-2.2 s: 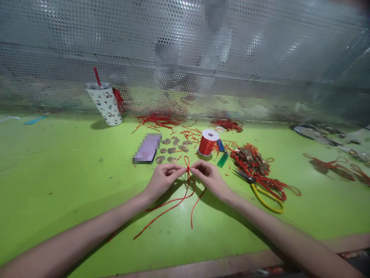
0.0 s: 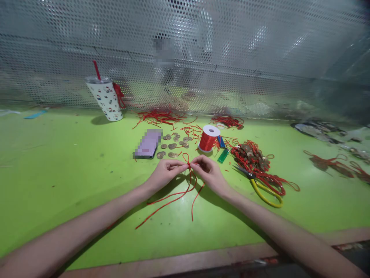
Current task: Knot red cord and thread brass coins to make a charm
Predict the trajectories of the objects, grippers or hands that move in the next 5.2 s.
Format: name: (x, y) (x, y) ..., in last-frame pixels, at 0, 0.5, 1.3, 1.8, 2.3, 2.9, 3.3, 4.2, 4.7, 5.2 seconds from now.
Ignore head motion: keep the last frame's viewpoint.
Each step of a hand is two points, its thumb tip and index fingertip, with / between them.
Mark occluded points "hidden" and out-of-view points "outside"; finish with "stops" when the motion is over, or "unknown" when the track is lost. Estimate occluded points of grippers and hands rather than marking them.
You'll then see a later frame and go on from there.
red knotted cord: (189, 166) (189, 166) (187, 165) (182, 158) (189, 164) (187, 164) (191, 160) (196, 162) (187, 161) (186, 164)
left hand: (190, 167)/(190, 170) (192, 167)/(187, 169) (189, 164)/(185, 167) (187, 154)/(182, 157) (193, 164)/(189, 165) (189, 166)/(184, 166) (188, 161)/(185, 162) (192, 167)/(190, 166) (191, 163)/(187, 163) (190, 165)/(185, 169)
right hand: (190, 164)/(191, 166) (190, 164)/(191, 166) (192, 162)/(195, 166) (178, 207)/(178, 208) (189, 168)/(189, 162) (183, 174)/(183, 173) (191, 161)/(192, 167) (196, 157)/(198, 161) (189, 165)/(189, 168) (191, 164)/(194, 160)

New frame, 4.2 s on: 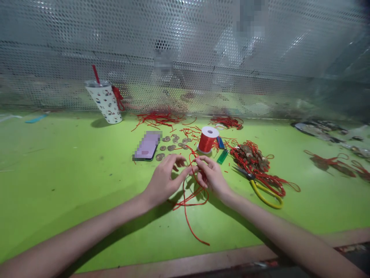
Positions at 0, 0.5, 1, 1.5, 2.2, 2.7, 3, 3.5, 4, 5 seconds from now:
red knotted cord: (195, 164) (187, 163) (185, 166) (185, 166) (186, 166) (186, 166) (186, 167) (182, 167) (181, 165) (187, 164)
left hand: (191, 168)/(189, 167) (190, 164)/(186, 165) (189, 167)/(184, 170) (190, 168)/(187, 172) (188, 167)/(186, 171) (190, 170)/(185, 174) (190, 171)/(185, 176) (188, 169)/(183, 174) (186, 167)/(181, 172) (182, 162)/(183, 162)
right hand: (195, 158)/(197, 162) (187, 167)/(189, 169) (190, 166)/(193, 162) (190, 167)/(194, 164) (189, 170)/(189, 169) (190, 173)/(189, 172) (196, 168)/(196, 167) (204, 162)/(206, 159) (211, 152)/(209, 156) (189, 167)/(189, 170)

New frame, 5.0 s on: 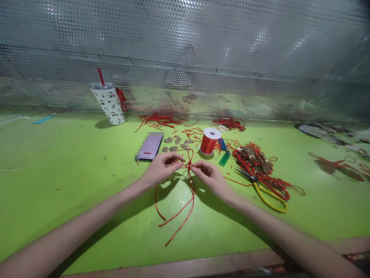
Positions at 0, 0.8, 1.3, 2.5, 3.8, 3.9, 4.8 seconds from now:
red knotted cord: (189, 165) (189, 168) (189, 166) (188, 168) (200, 163) (198, 162) (187, 166)
left hand: (185, 163)/(185, 163) (192, 173)/(189, 173) (190, 168)/(188, 170) (190, 167)/(188, 171) (212, 237)/(208, 231) (201, 191)/(201, 193) (191, 170)/(189, 171)
right hand: (191, 168)/(191, 172) (190, 168)/(192, 173) (193, 165)/(195, 170) (193, 167)/(194, 174) (197, 159)/(201, 165) (196, 161)/(198, 165) (195, 167)/(196, 164)

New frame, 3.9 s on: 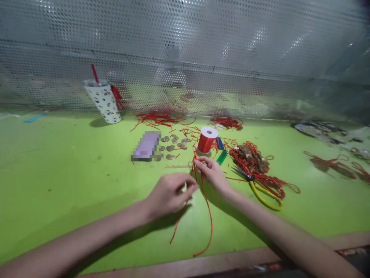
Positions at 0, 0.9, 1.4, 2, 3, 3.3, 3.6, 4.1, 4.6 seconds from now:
red knotted cord: (195, 161) (184, 165) (178, 163) (180, 164) (185, 170) (184, 171) (176, 161) (183, 168) (185, 167)
left hand: (198, 191)/(197, 192) (187, 169)/(185, 171) (181, 164)/(179, 164) (182, 164)/(181, 165) (187, 173)/(186, 172) (187, 175)/(187, 174) (179, 163)/(175, 160) (186, 171)/(183, 163) (184, 169)/(181, 159)
right hand: (192, 160)/(195, 164) (191, 166)/(192, 163) (188, 170)/(188, 170) (192, 170)/(188, 168) (190, 172)/(191, 175) (191, 172)/(193, 176) (188, 171)/(192, 174) (186, 172)/(186, 175) (184, 171)/(186, 174)

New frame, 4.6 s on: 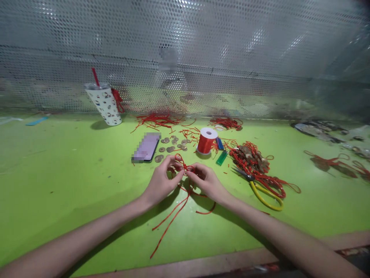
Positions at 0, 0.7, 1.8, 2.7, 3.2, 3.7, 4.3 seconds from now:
left hand: (184, 170)/(181, 160) (183, 172)/(186, 161) (180, 168)/(182, 162) (187, 180)/(186, 165) (192, 174)/(189, 176) (192, 171)/(189, 171) (188, 167)/(188, 170)
right hand: (185, 172)/(187, 175) (186, 171)/(187, 174) (189, 168)/(190, 171) (187, 172)/(188, 173) (190, 169)/(189, 171) (193, 164)/(193, 166) (195, 160)/(196, 164)

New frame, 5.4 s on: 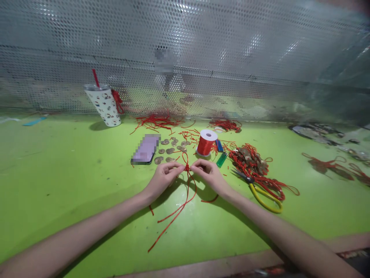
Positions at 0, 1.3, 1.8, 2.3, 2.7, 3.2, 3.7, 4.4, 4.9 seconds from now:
red knotted cord: (187, 168) (189, 171) (190, 169) (183, 163) (177, 158) (184, 166) (186, 167) (200, 162) (190, 163)
left hand: (187, 167)/(185, 173) (191, 172)/(187, 177) (189, 171)/(187, 174) (187, 165)/(182, 166) (183, 156)/(177, 160) (188, 167)/(184, 167) (188, 166)/(187, 167) (205, 239)/(208, 236) (191, 168)/(188, 164)
right hand: (189, 167)/(191, 172) (190, 168)/(191, 176) (191, 165)/(193, 173) (189, 174)/(192, 182) (179, 212)/(182, 215) (184, 177)/(182, 173) (186, 170)/(186, 178) (199, 157)/(198, 164) (190, 166)/(190, 172)

